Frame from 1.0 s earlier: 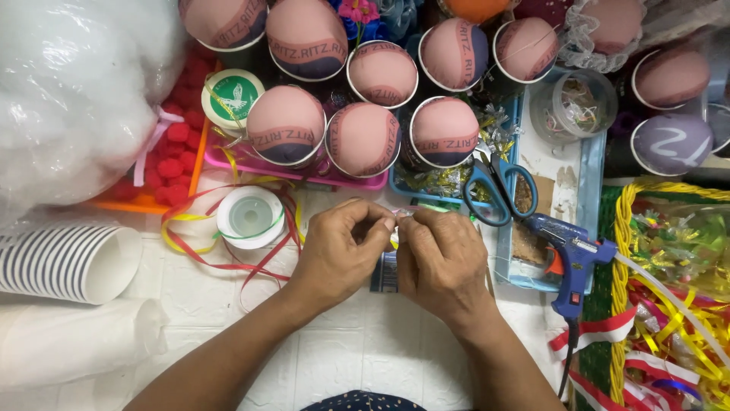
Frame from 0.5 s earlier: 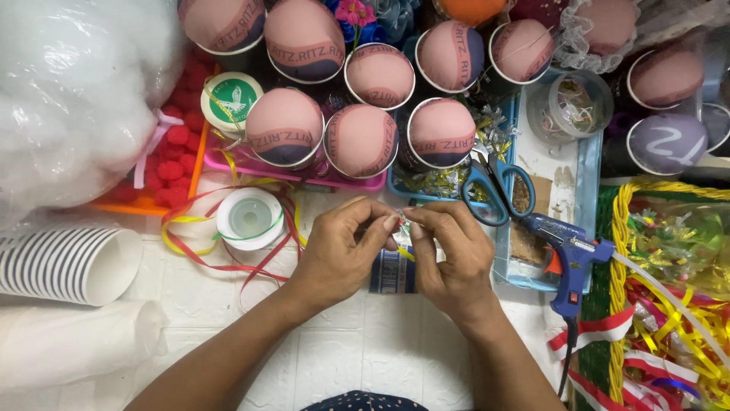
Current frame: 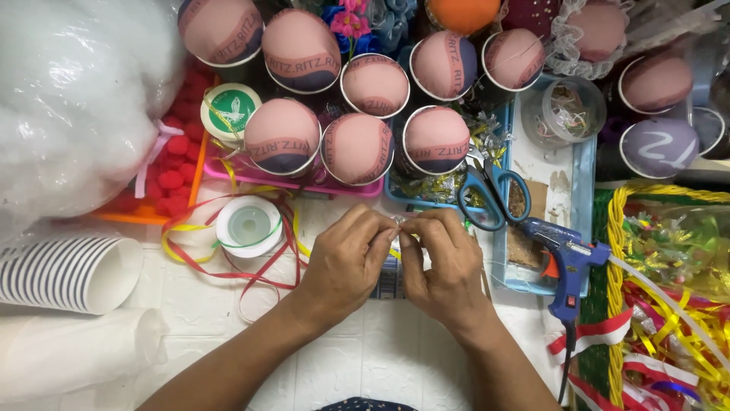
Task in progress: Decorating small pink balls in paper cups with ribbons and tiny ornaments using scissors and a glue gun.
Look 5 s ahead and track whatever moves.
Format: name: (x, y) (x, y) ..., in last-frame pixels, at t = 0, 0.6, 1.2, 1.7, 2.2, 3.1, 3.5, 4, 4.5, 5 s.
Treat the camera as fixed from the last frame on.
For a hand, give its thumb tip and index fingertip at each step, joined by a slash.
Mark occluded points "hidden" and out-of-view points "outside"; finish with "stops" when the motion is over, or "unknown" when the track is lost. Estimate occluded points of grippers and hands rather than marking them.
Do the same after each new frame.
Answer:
right hand: (405, 228)/(399, 226) (416, 229)/(410, 231) (404, 231)/(398, 234) (400, 231)/(389, 228) (414, 229)/(400, 220) (418, 228)/(409, 232) (415, 228)/(409, 230) (410, 229)/(406, 233) (404, 233)/(403, 235) (426, 233)/(417, 226)

